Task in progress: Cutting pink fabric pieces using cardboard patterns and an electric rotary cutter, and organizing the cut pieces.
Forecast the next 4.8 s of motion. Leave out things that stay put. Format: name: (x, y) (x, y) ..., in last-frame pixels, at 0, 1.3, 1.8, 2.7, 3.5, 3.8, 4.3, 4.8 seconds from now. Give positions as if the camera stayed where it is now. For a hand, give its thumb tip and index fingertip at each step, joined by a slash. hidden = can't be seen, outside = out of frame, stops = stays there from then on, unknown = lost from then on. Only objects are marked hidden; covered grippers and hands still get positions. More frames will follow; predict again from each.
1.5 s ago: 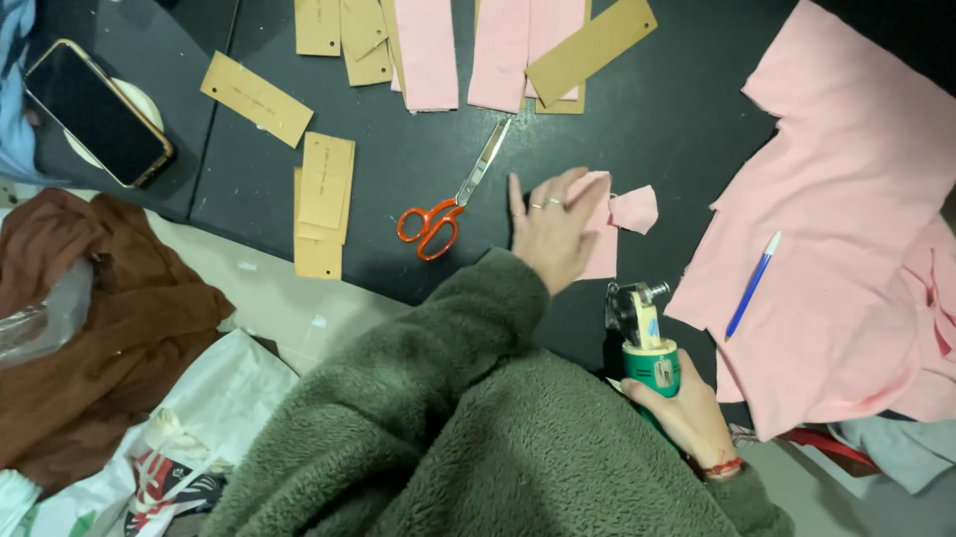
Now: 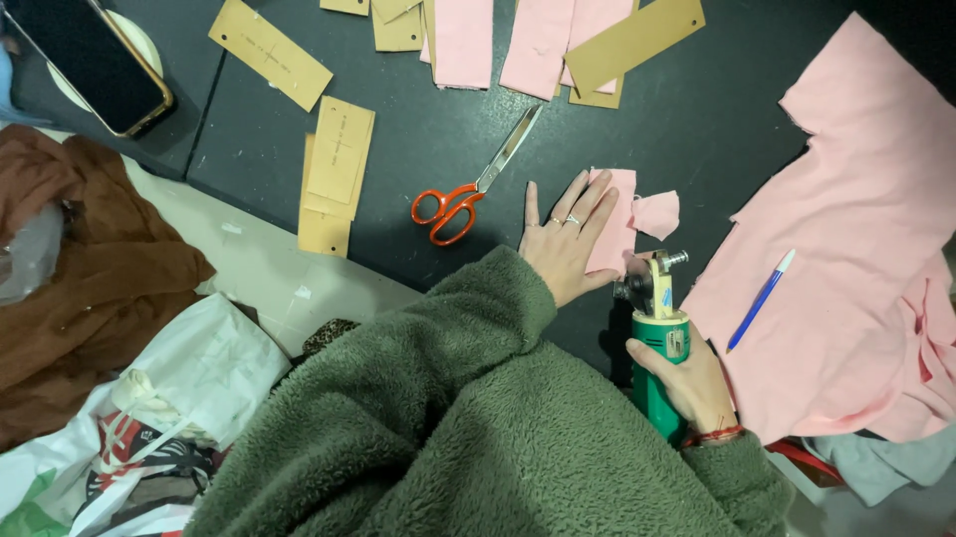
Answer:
green electric rotary cutter: (659, 337) (664, 298) (667, 288) (666, 274) (747, 328) (728, 290) (708, 282) (726, 278)
pink fabric rectangle: (611, 222) (606, 220) (608, 218) (610, 218) (616, 278) (616, 278) (616, 278) (623, 220)
small pink fabric scrap: (656, 215) (656, 215) (656, 215) (656, 215) (676, 203) (553, 281) (50, 244) hidden
left hand: (613, 277)/(609, 190) (608, 276)/(608, 187) (607, 272)/(608, 186) (603, 275)/(609, 188) (657, 227)/(668, 174) (529, 282)/(513, 279) (247, 195)/(234, 175) (614, 211)/(611, 174)
right hand: (633, 347)/(654, 323) (636, 305)/(654, 286) (639, 295)/(655, 276) (638, 281)/(657, 259) (709, 327)/(762, 323) (684, 306)/(755, 302) (665, 307)/(747, 289) (697, 317)/(768, 298)

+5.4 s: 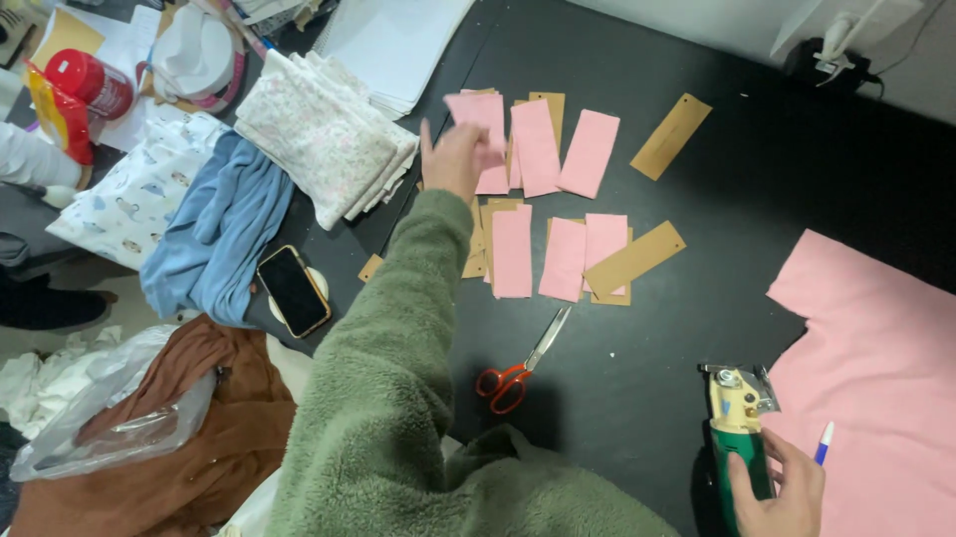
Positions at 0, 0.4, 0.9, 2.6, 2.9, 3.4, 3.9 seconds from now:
green electric rotary cutter: (739, 443) (734, 423) (725, 420) (695, 454) stops
blue and white pen: (823, 446) (823, 446) (823, 446) hidden (812, 393) (810, 401) (703, 366)
long cardboard pattern: (635, 258) (635, 258) (567, 166) (474, 120) stops
wide cardboard pattern: (429, 318) (429, 318) (429, 318) (436, 323) (446, 330) (428, 278) (681, 304)
short cardboard pattern: (415, 355) (415, 355) (415, 355) (415, 355) (422, 331) (455, 312) (480, 323)
left hand: (488, 149)/(481, 139) (567, 233)/(567, 224) (554, 170)/(545, 168) (440, 343)/(410, 331) (434, 352)/(413, 321) (409, 318)/(391, 293) (630, 332)/(624, 295)
right hand: (732, 460)/(768, 432) (703, 450)/(763, 427) (693, 450)/(755, 423) unknown

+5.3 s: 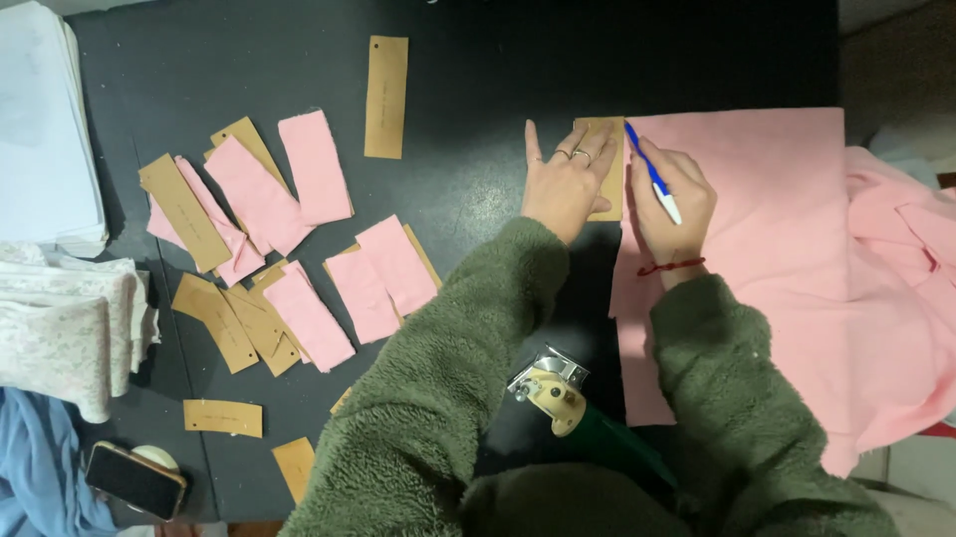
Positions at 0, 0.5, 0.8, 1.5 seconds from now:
green electric rotary cutter: (587, 427) (587, 427) (587, 427) (623, 354)
blue and white pen: (653, 173) (734, 287) (718, 304) (718, 304)
wide cardboard pattern: (600, 167) (605, 170) (526, 120) (441, 128)
left hand: (603, 207)/(611, 140) (606, 232)/(614, 149) (509, 152)/(502, 127) (555, 222)/(585, 200)
right hand: (643, 162)/(648, 142) (696, 268)/(696, 270) (665, 380)/(696, 364) (608, 359)/(609, 334)

